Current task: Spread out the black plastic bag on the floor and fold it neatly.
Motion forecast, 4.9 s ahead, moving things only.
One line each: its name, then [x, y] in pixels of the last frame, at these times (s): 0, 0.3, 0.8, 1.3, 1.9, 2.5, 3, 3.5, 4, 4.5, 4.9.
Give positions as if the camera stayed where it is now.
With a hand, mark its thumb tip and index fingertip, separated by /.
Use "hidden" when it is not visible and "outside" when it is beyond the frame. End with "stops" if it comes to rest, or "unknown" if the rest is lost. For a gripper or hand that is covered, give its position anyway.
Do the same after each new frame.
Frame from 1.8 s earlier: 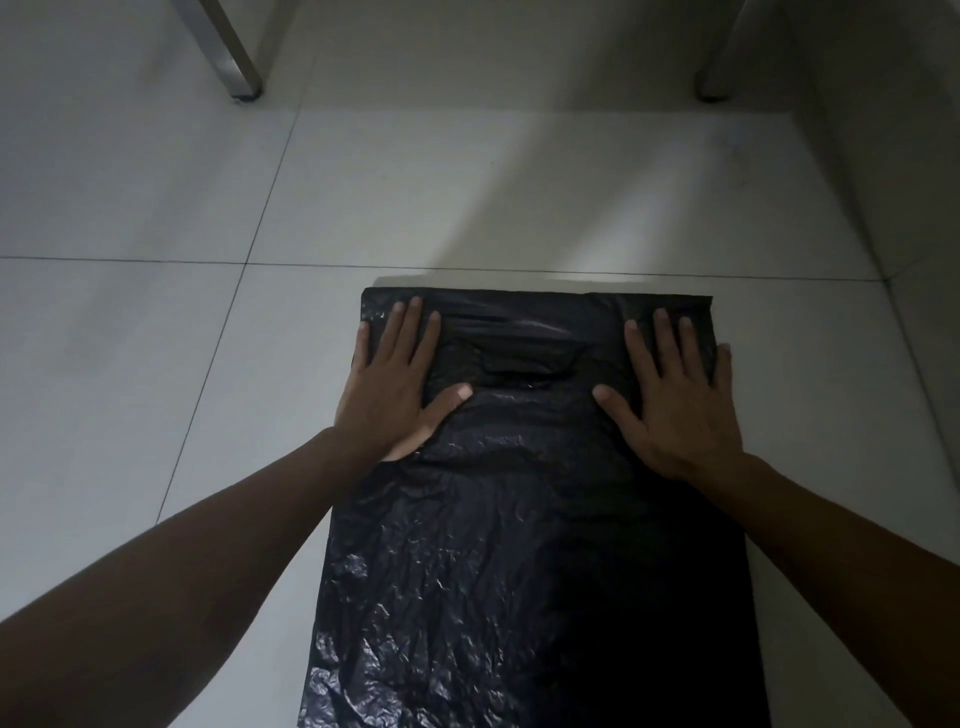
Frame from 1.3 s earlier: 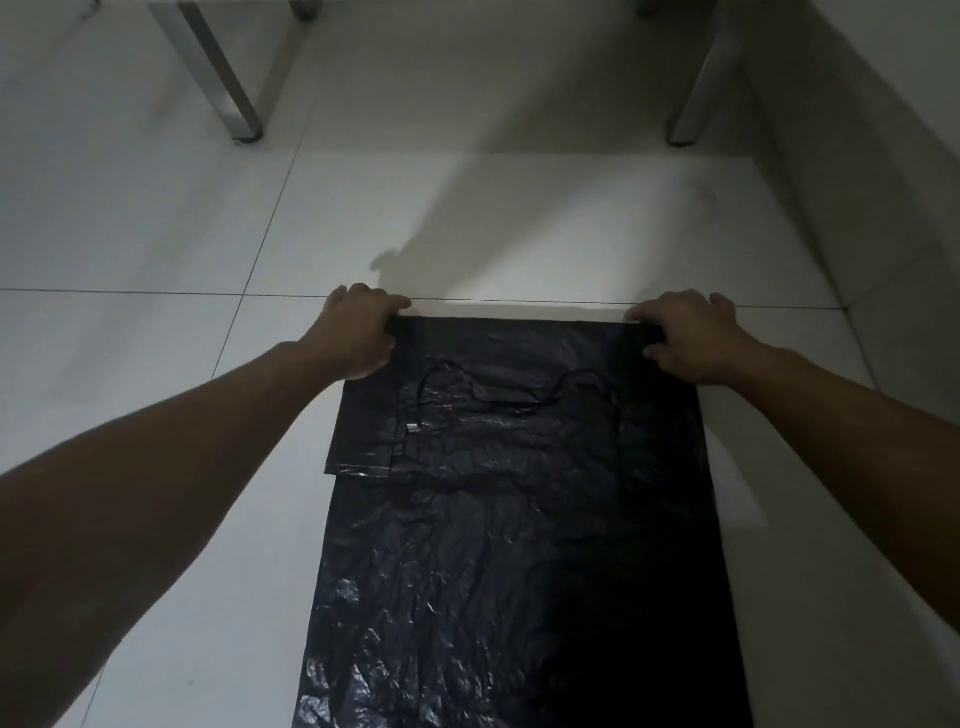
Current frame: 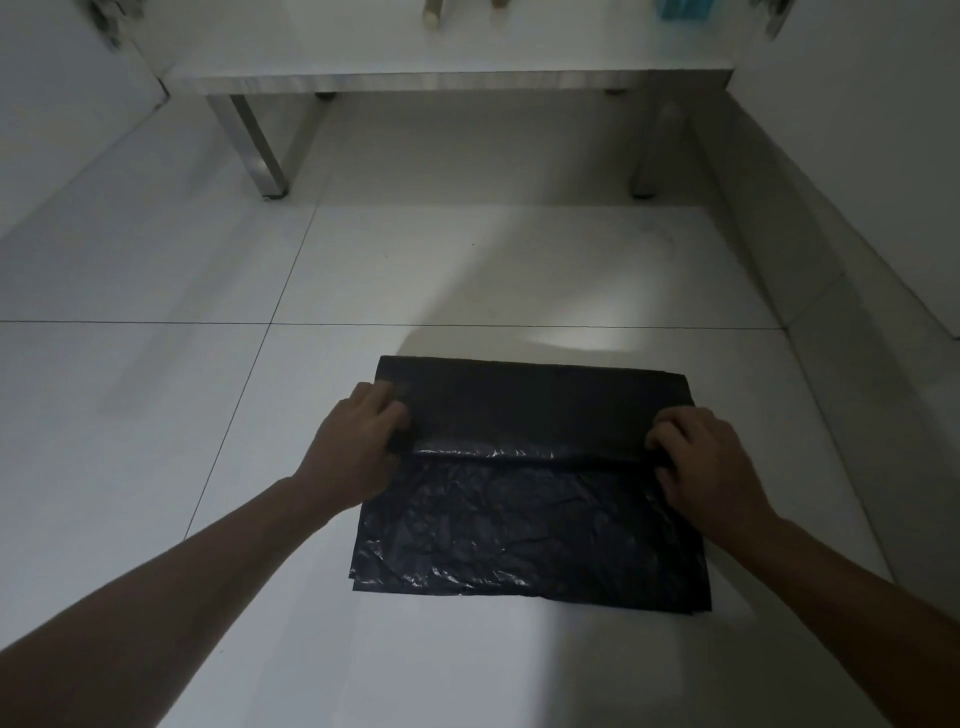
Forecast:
black plastic bag: [533, 480] [533, 482] [534, 482] [537, 483] [532, 490] [530, 477] [534, 481] [532, 478] [534, 481] [537, 458] [542, 480]
left hand: [392, 461]/[396, 432] [413, 396]/[383, 362] [411, 378]/[369, 356] [507, 430]/[492, 367] [511, 458]/[476, 384] [508, 408]/[491, 357] [501, 411]/[476, 355] [485, 386]/[468, 338] [443, 399]/[429, 351] [405, 363]/[409, 351] [386, 486]/[404, 476]
right hand: [675, 475]/[661, 452] [652, 451]/[657, 402] [647, 407]/[688, 355] [566, 435]/[583, 363] [527, 464]/[535, 393] [539, 410]/[551, 356] [565, 405]/[587, 358] [558, 389]/[579, 343] [613, 403]/[637, 352] [655, 378]/[648, 354] [695, 501]/[681, 470]

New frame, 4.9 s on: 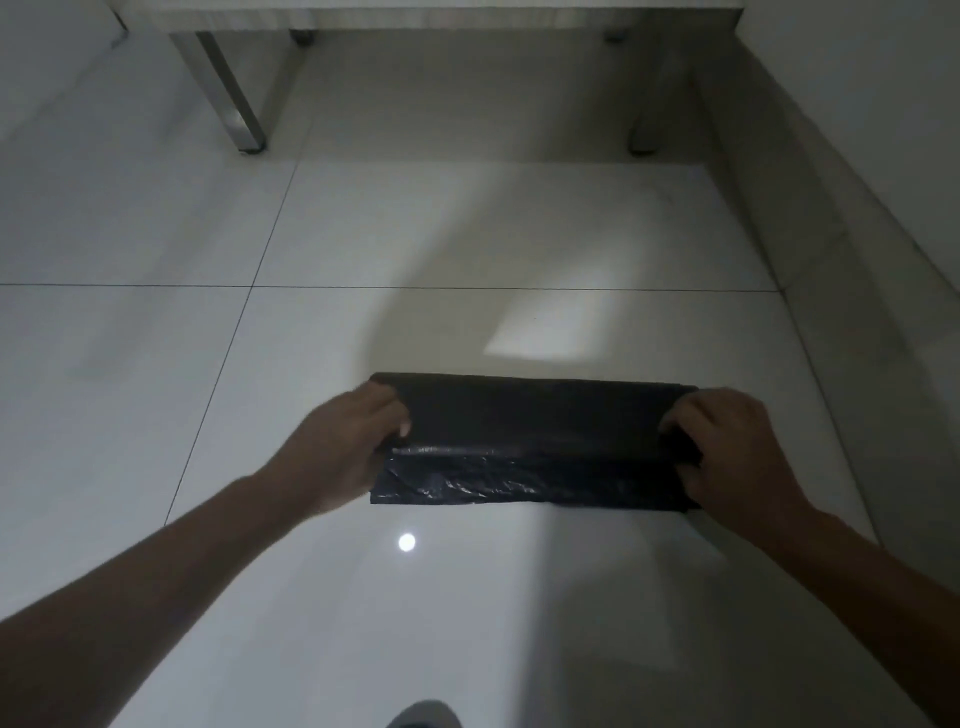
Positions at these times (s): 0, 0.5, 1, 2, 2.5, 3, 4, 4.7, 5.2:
black plastic bag: [535, 443] [530, 449] [523, 446] [538, 449] [536, 454] [534, 410] [526, 451] [533, 452] [532, 457]
left hand: [377, 450]/[395, 440] [442, 463]/[441, 433] [500, 452]/[479, 402] [435, 426]/[414, 382] [405, 411]/[405, 397] [372, 446]/[396, 426] [453, 436]/[433, 392] [393, 445]/[350, 420] [418, 438]/[415, 405]
right hand: [687, 463]/[674, 432] [620, 471]/[613, 434] [532, 451]/[548, 401] [641, 421]/[658, 379] [644, 417]/[644, 395] [687, 451]/[678, 432] [594, 428]/[614, 382] [645, 446]/[693, 420] [630, 440]/[629, 402]

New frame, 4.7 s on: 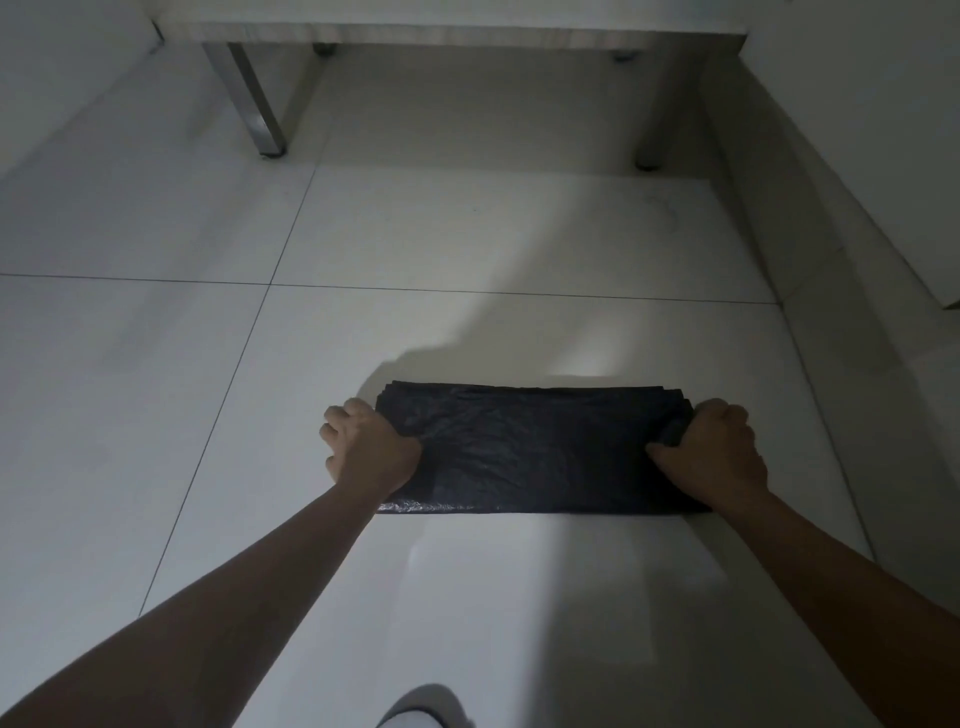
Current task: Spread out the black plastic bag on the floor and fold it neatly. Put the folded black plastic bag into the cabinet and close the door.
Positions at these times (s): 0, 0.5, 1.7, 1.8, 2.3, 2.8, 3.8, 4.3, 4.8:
black plastic bag: [537, 450] [536, 455] outside outside outside outside outside outside outside
left hand: [403, 439]/[362, 414] [426, 434]/[425, 402] outside outside outside [265, 5]/outside outside outside outside
right hand: [645, 447]/[692, 424] [630, 442]/[630, 406] outside outside outside outside outside outside outside

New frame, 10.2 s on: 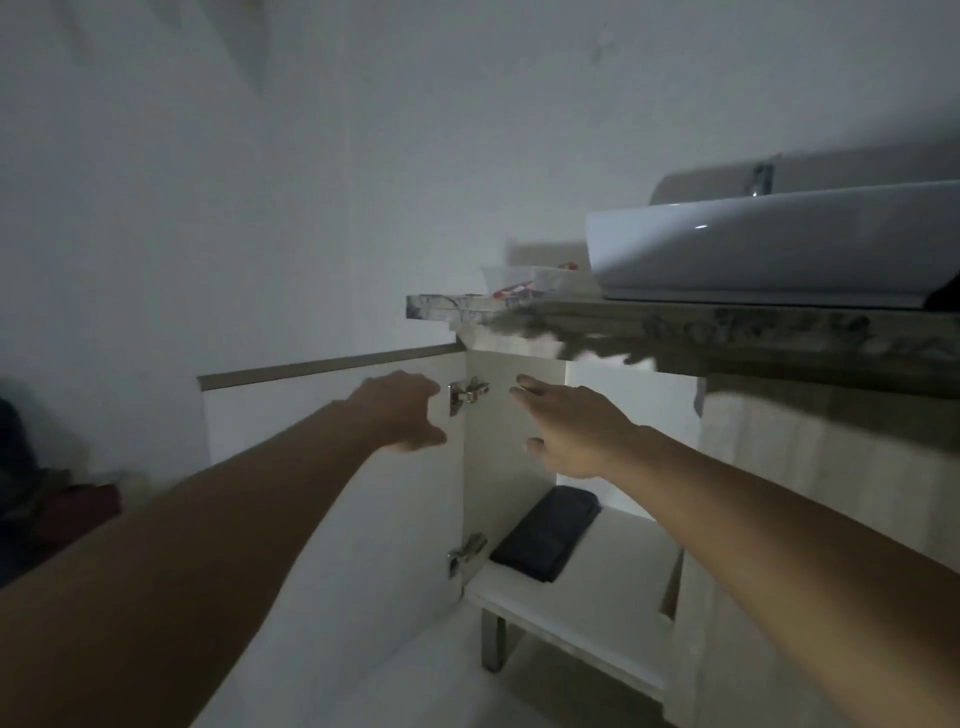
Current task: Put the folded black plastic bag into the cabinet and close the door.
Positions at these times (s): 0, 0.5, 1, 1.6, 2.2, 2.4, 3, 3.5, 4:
light wood cabinet door: [353, 548] [331, 525] [336, 523] [403, 544] [522, 538] [550, 528] [574, 513] stops
left hand: [451, 431]/[440, 380] [272, 410]/[248, 362] [219, 380]/[241, 388] [356, 412]/[390, 390] [541, 391]/[525, 374] [584, 424]/[568, 382] [614, 474]/[636, 396] [636, 483]/[651, 412] [633, 479]/[647, 415]
right hand: [527, 434]/[514, 383] [332, 415]/[325, 371] [334, 424]/[318, 369] [397, 457]/[401, 393] [584, 438]/[575, 401] [639, 426]/[631, 390] [730, 477]/[709, 409] [786, 482]/[738, 407] [769, 470]/[716, 404]

